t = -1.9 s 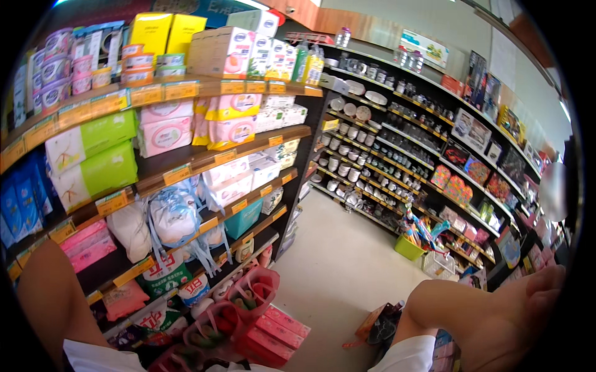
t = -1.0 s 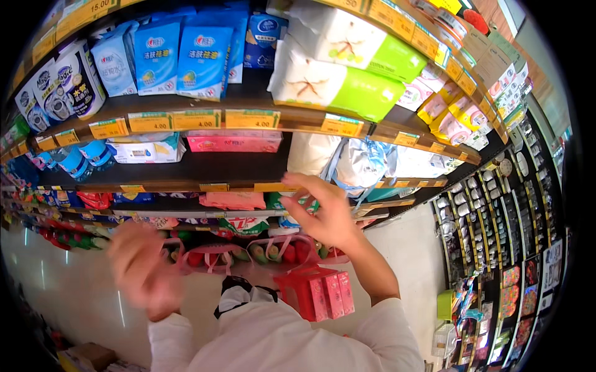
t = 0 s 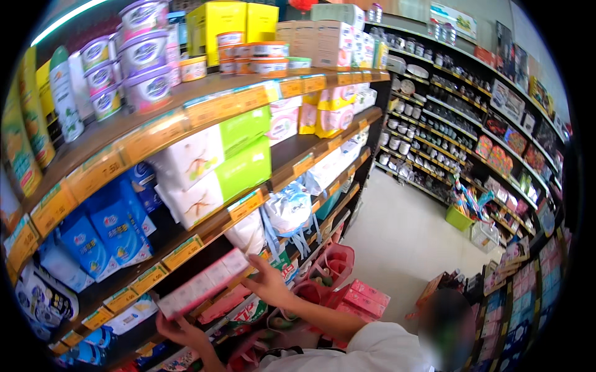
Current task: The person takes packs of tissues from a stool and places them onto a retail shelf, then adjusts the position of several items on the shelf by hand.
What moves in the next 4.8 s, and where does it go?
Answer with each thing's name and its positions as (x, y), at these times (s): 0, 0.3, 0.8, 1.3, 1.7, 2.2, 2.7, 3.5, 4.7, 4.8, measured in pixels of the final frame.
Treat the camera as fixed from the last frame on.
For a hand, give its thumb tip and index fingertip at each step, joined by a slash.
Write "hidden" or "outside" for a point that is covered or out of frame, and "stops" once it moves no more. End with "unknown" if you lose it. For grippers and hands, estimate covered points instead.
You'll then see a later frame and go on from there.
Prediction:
long pink tissue pack: (205, 284) (271, 299) (370, 282) (391, 299) (366, 317) (355, 316) stops
left hand: (176, 312)/(161, 311) (225, 312)/(215, 308) (318, 267)/(317, 264) (361, 286)/(359, 280) (342, 315)/(338, 308) (331, 316)/(327, 311) (334, 348)/(327, 350) (311, 358)/(309, 358) (305, 369)/(303, 371) (303, 367)/(301, 370)
right hand: (244, 279)/(252, 257) (312, 296)/(313, 288) (393, 302)/(396, 297) (406, 319)/(406, 320) (379, 331)/(380, 333) (367, 329)/(367, 330) (364, 333)/(365, 335) (351, 347)/(352, 349) (338, 357)/(338, 358) (341, 361)/(340, 363)

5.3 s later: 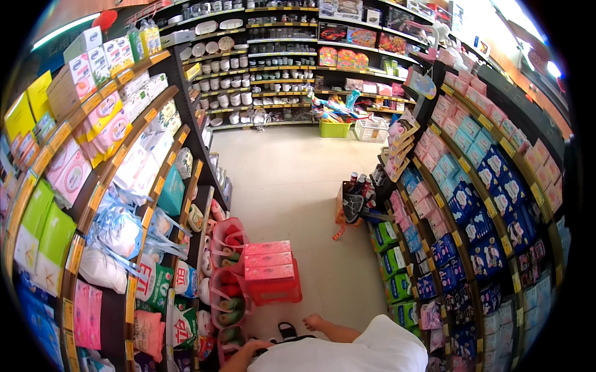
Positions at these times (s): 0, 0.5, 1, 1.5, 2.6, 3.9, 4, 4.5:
long pink tissue pack: (94, 318) (94, 318) hidden hidden (179, 313) (267, 254) stops
left hand: (274, 347)/(274, 350) (265, 347)/(265, 349) (239, 345)/(237, 341) (100, 336)/(92, 335) (169, 334)/(148, 327) (248, 261)/(242, 259) stops
right hand: (299, 320)/(301, 321) (269, 323)/(270, 323) (158, 310)/(156, 305) (99, 289)/(95, 281) (209, 307)/(226, 293) (285, 258)/(295, 254) (285, 255)/(293, 252) (289, 254)/(294, 251)

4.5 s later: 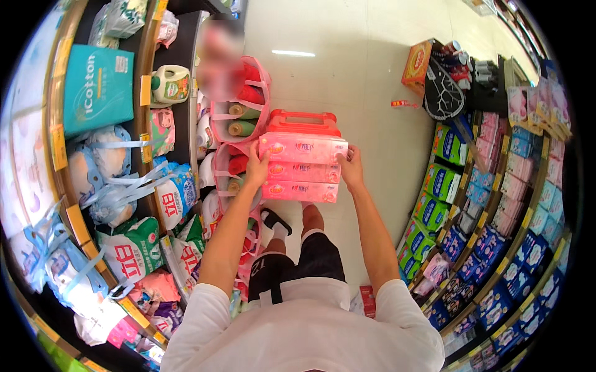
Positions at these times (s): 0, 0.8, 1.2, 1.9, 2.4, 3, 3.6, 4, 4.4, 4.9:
long pink tissue pack: (123, 332) (123, 332) (123, 332) (126, 328) (183, 344) (253, 283) (305, 203) (302, 181) (300, 176) (300, 172)
left hand: (269, 152)/(258, 142) (210, 281)/(203, 275) (148, 340)/(145, 340) (136, 333)/(134, 343) (187, 344)/(182, 345) (221, 262)/(210, 251) (269, 202)/(264, 190) (266, 177)/(256, 168) (261, 183)/(255, 175) (245, 253)/(240, 244)
right hand: (338, 154)/(346, 145) (224, 226)/(220, 212) (135, 325)/(121, 316) (113, 298)/(102, 293) (193, 314)/(184, 302) (307, 261)/(330, 244) (339, 193)/(349, 186) (335, 178)/(338, 171) (338, 176)/(346, 166) (263, 218)/(256, 196)

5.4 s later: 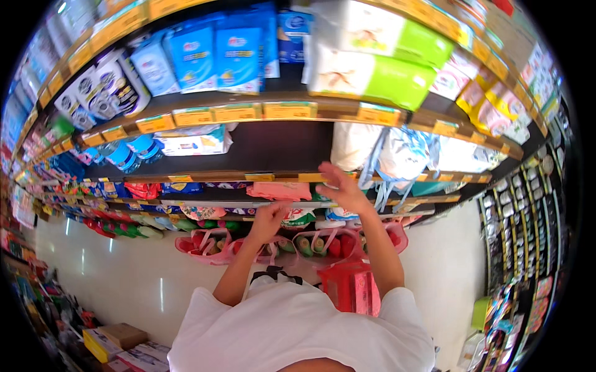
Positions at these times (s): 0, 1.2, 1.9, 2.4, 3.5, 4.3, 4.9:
long pink tissue pack: hidden (253, 143) (331, 256) (354, 298) (356, 297) hidden hidden
long pink tissue pack: hidden hidden (291, 121) (291, 121) (291, 121) (291, 121) (274, 124)
left hand: (286, 209)/(289, 203) (252, 157)/(225, 144) (314, 254)/(319, 232) (348, 280)/(356, 270) (343, 277)/(345, 267) (295, 200)/(300, 189) (264, 115)/(258, 107)
right hand: (321, 190)/(324, 166) (301, 130)/(307, 122) (330, 282)/(339, 283) (350, 320)/(351, 324) (357, 314)/(355, 319) (327, 205)/(327, 189) (312, 115)/(321, 108)

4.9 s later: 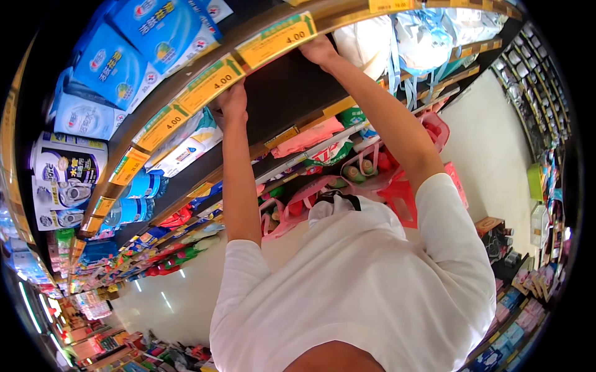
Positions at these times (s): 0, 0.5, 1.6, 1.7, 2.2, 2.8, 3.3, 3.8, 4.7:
long pink tissue pack: (259, 74) (244, 87) (437, 185) (445, 191) (448, 203) (441, 200) (435, 194) (386, 160) (283, 89)
left hand: (242, 72)/(231, 68) (262, 93)/(226, 89) (422, 178)/(416, 151) (433, 181)/(433, 156) (440, 190)/(443, 171) (431, 185)/(428, 175) (414, 184)/(409, 175) (342, 171)/(331, 164) (249, 124)/(237, 123)
right hand: (294, 42)/(298, 31) (296, 45)/(299, 30) (440, 217)/(445, 219) (443, 223)/(447, 226) (450, 225)/(451, 227) (447, 221)/(447, 223) (452, 209)/(453, 207) (428, 164)/(430, 159) (325, 90)/(329, 77)

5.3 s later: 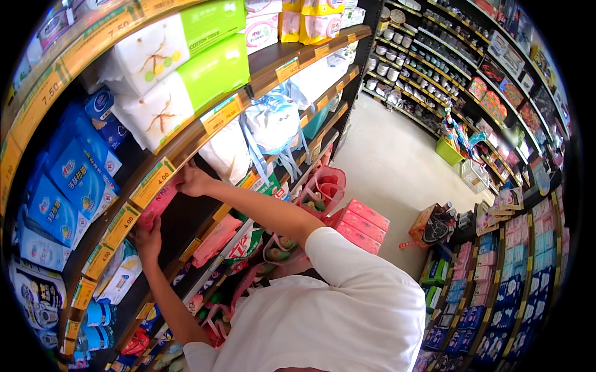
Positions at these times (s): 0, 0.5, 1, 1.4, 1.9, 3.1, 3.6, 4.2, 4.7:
long pink tissue pack: (159, 202) (163, 190) (167, 176) stops
left hand: (156, 216)/(141, 212) (154, 200)/(144, 200) (171, 216)/(167, 209) (275, 248)/(275, 245) (340, 220)/(333, 226) (390, 212)/(382, 218) (390, 209)/(379, 218) (387, 202)/(378, 211) (384, 204)/(376, 211)
right hand: (178, 187)/(184, 155) (169, 172)/(166, 161) (177, 217)/(169, 201) (276, 251)/(266, 245) (335, 226)/(324, 223) (376, 222)/(369, 224) (373, 223)/(366, 223) (373, 216)/(368, 213) (375, 214)/(372, 213)

